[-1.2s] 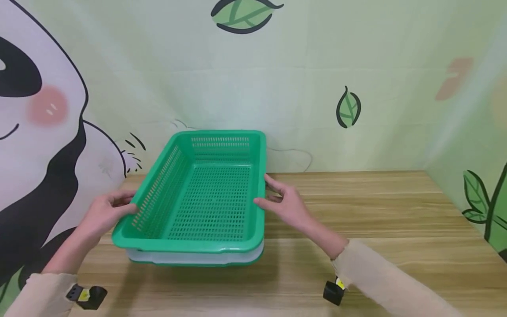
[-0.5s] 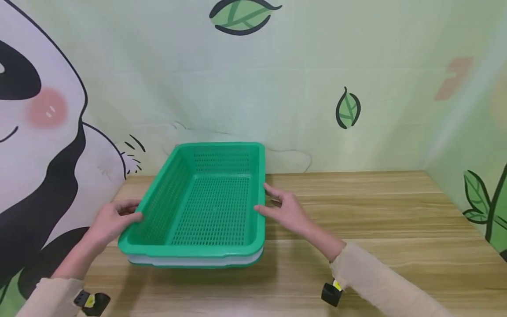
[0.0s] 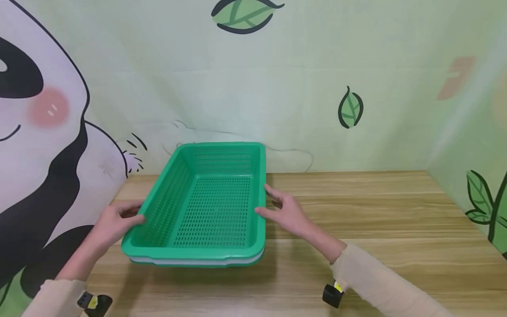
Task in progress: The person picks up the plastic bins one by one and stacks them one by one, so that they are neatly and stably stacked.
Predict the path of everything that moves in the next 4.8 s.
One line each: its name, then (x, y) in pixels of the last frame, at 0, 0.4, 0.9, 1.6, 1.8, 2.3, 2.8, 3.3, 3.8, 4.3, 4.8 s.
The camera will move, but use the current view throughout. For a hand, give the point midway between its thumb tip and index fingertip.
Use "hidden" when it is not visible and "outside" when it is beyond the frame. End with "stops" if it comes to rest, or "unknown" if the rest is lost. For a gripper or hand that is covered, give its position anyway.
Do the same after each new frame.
green perforated plastic bin: (207, 204) (207, 204) (208, 206) (208, 206) (210, 206) (218, 206) (226, 206) (234, 205) (242, 204) (248, 203) (253, 204)
white plastic bin: (195, 262) (195, 262) (195, 262) (195, 265) (198, 265) (208, 265) (217, 265) (227, 265) (235, 264) (244, 263) (250, 263)
green perforated plastic bin: (195, 267) (195, 267) (195, 267) (196, 268) (199, 268) (208, 267) (218, 268) (227, 266) (236, 266) (244, 266) (251, 265)
left hand: (152, 205) (153, 206) (157, 200) (159, 201) (161, 201) (168, 201) (175, 201) (182, 201) (188, 201) (194, 200) (199, 200)
right hand: (256, 192) (257, 194) (259, 194) (258, 196) (260, 196) (268, 195) (275, 196) (283, 195) (289, 195) (295, 195) (300, 195)

